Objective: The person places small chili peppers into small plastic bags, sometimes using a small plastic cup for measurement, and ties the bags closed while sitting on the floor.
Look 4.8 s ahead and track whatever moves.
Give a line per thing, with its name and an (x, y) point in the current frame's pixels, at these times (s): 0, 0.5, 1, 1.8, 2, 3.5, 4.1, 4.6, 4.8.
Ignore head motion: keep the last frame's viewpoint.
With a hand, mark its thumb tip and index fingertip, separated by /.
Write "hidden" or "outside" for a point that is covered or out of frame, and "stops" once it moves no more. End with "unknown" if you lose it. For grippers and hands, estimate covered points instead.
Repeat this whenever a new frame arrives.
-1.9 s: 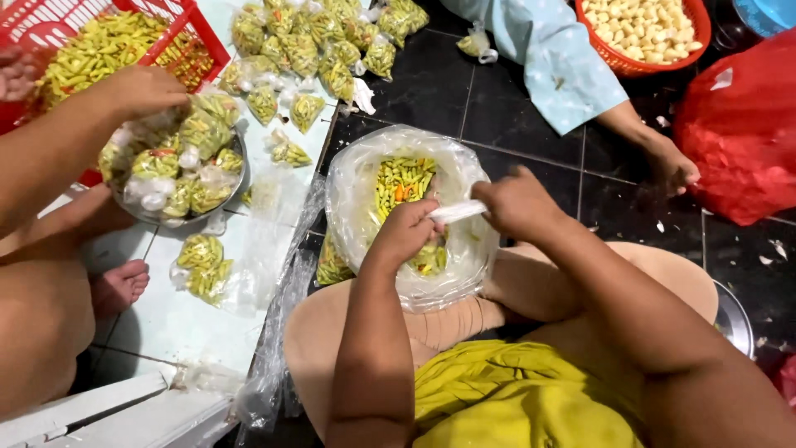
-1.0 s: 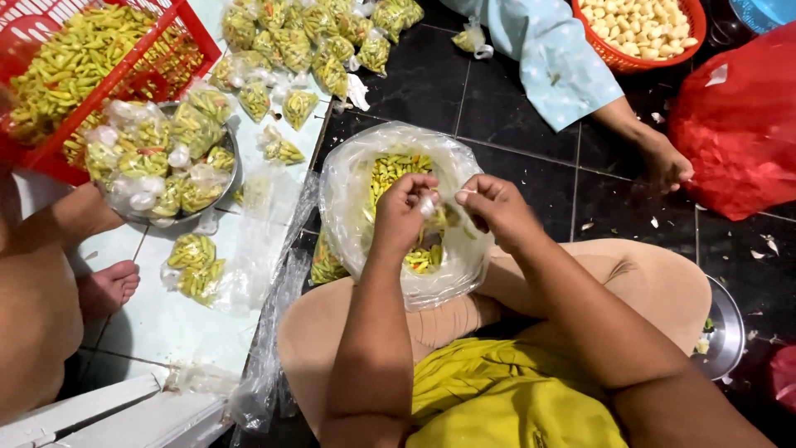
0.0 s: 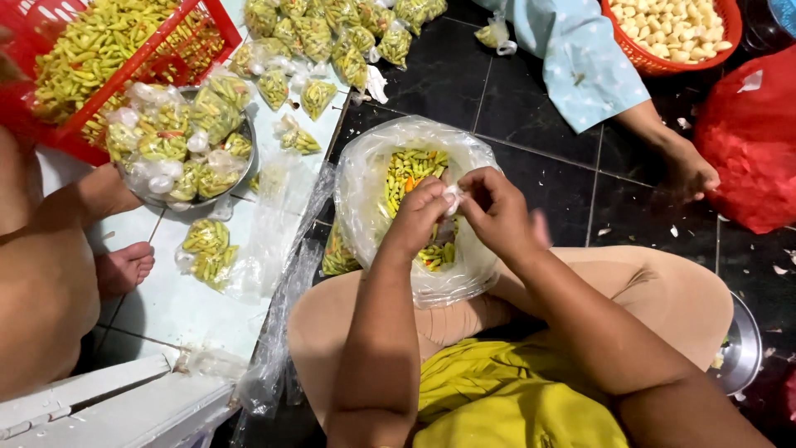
small plastic bag of chilies: (445, 217) (389, 177) (358, 121) stops
small clear plastic bag: hidden hidden (269, 195) (386, 182) (416, 202) (456, 199) (483, 217) (481, 216) (463, 215)
left hand: (454, 198)/(454, 206) (323, 183)/(314, 178) (256, 194)/(255, 188) (395, 185)/(386, 163) (323, 175)/(322, 167) (474, 219)/(462, 224) (468, 230)/(454, 226) (482, 231)/(473, 225) (443, 217)/(437, 215)
right hand: (465, 202)/(464, 186) (402, 153)/(404, 149) (455, 204)/(446, 189) (472, 223)/(468, 215) (506, 189)/(482, 195) (484, 223)/(483, 208) (511, 254)/(509, 254) (497, 217)/(491, 208) (491, 215)/(491, 192)

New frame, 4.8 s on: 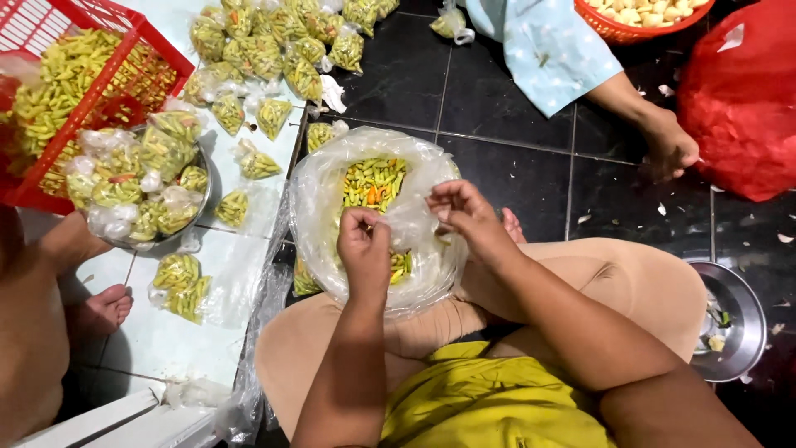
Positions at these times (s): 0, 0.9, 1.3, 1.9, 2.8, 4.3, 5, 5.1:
small clear plastic bag: (410, 221) (428, 220) (421, 225) (356, 226) (320, 201) (350, 200) (335, 189) (335, 191)
left hand: (390, 227)/(382, 226) (410, 244)/(415, 236) (412, 252)/(418, 224) (384, 236)/(352, 187) (359, 209)/(317, 176) (363, 222)/(342, 170) (340, 196)/(330, 193) (344, 198)/(331, 195)
right hand: (440, 219)/(440, 195) (425, 259)/(438, 247) (430, 246)/(433, 234) (414, 203)/(409, 194) (394, 255)/(384, 247) (368, 179)/(369, 177) (351, 174)/(350, 171) (348, 180)/(348, 176)

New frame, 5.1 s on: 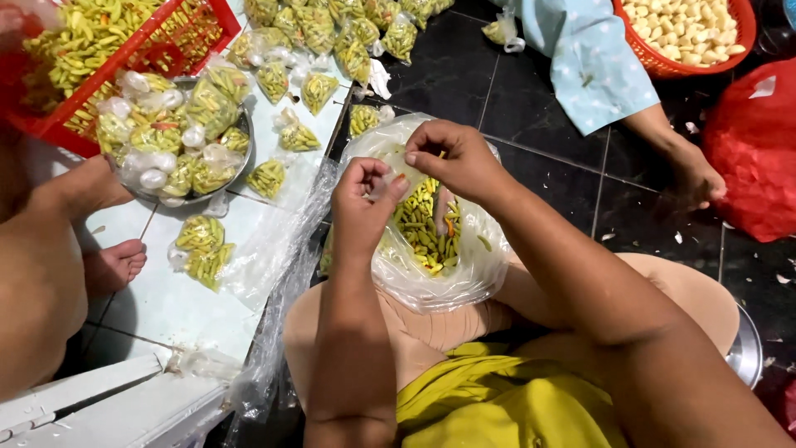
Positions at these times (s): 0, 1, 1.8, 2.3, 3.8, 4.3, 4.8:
small clear plastic bag: (394, 172) (393, 183) (404, 194) (399, 187) (499, 251) (567, 322) (494, 248)
handful of chili peppers: hidden hidden (449, 211) (402, 172) hidden hidden hidden
left hand: (404, 180)/(388, 175) (374, 168)/(371, 170) (390, 176)/(391, 178) (386, 174)/(392, 180) (505, 281)/(510, 276) (569, 366)/(568, 350) (479, 245)/(478, 245)
right hand: (410, 162)/(411, 158) (406, 256)/(396, 226) (446, 228)/(442, 213) (419, 189)/(406, 179) (543, 198)/(524, 199) (647, 262)/(636, 257) (533, 296)/(526, 290)

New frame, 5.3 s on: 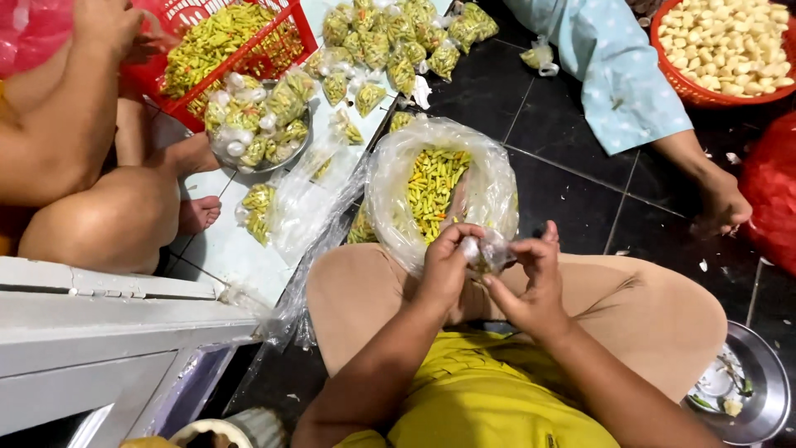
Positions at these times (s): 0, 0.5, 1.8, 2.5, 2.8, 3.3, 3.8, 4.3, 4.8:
small clear plastic bag: (488, 255) (485, 256) (353, 167) stops
small clear plastic bag: hidden hidden hidden (508, 237) (569, 219) (487, 241) (472, 243) (465, 239) (493, 271)
left hand: (477, 245)/(485, 232) (490, 259)/(481, 258) (302, 291)/(289, 288) (392, 237)/(396, 221) (327, 300)/(321, 294) (453, 283)/(438, 237) (456, 274)/(451, 265) (474, 271)/(480, 277) (461, 257)/(461, 274)
right hand: (482, 276)/(514, 244) (496, 254)/(502, 259) (378, 180)/(383, 154) (509, 234)/(506, 234) (576, 227)/(566, 210) (494, 248)/(484, 227) (477, 299)/(486, 256) (498, 261)/(493, 263) (515, 278)/(502, 273)

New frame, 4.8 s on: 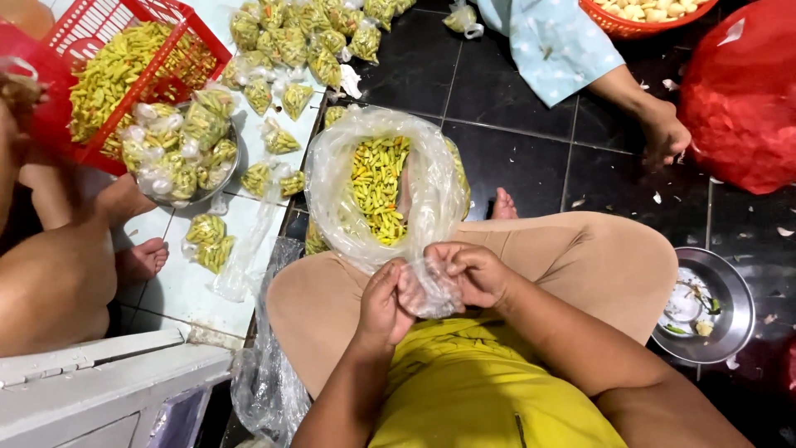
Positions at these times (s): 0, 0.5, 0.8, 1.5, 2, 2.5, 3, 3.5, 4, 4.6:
small clear plastic bag: (429, 268) (404, 249) (415, 240) (411, 234) (410, 227) (286, 178) (315, 164) (334, 155) (346, 166) (337, 163)
handful of chili peppers: hidden hidden hidden hidden hidden hidden hidden (368, 167) (340, 155) (341, 157)
left hand: (394, 260)/(398, 277) (404, 261)/(405, 274) (434, 279)/(408, 254) (404, 255)/(405, 254) (437, 253)/(402, 192) (326, 168)/(271, 147) (349, 166)/(305, 139) (357, 163)/(326, 140) (371, 176)/(349, 151) (362, 171)/(333, 146)
right hand: (452, 270)/(440, 267) (428, 267)/(431, 255) (437, 249)/(446, 252) (426, 266)/(438, 261) (424, 220)/(426, 219) (371, 197)/(369, 185) (373, 236)/(381, 224) (370, 186)/(363, 173) (356, 157)/(335, 152) (382, 136)/(372, 136)

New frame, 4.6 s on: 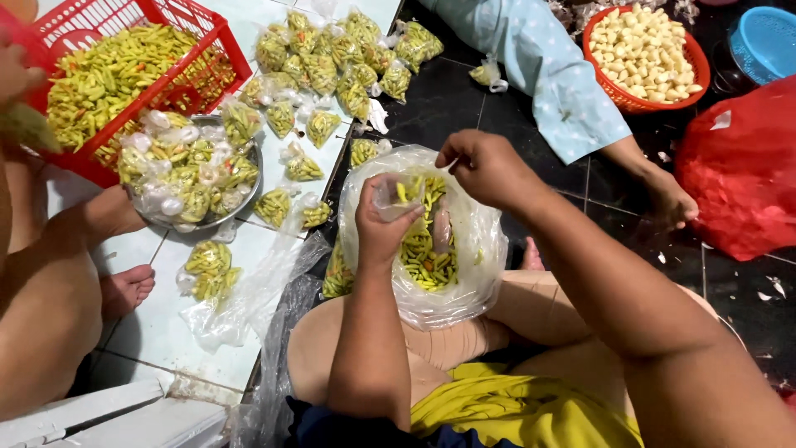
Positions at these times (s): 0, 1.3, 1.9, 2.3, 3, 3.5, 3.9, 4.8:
small clear plastic bag: (400, 198) (389, 189) (413, 203) (416, 200) (425, 221) (479, 223) (488, 232) (494, 257)
left hand: (427, 209)/(397, 179) (419, 202)/(382, 165) (441, 212)/(417, 181) (441, 214)/(417, 178) (432, 207)/(418, 179) (470, 246)/(474, 243) (476, 259)/(490, 259) (481, 244)/(483, 238)
right hand: (456, 175)/(444, 174) (434, 255)/(419, 237) (425, 207)/(408, 182) (435, 189)/(418, 183) (417, 239)/(416, 209) (538, 156)/(530, 169) (478, 213)/(462, 206) (562, 278)/(562, 271)

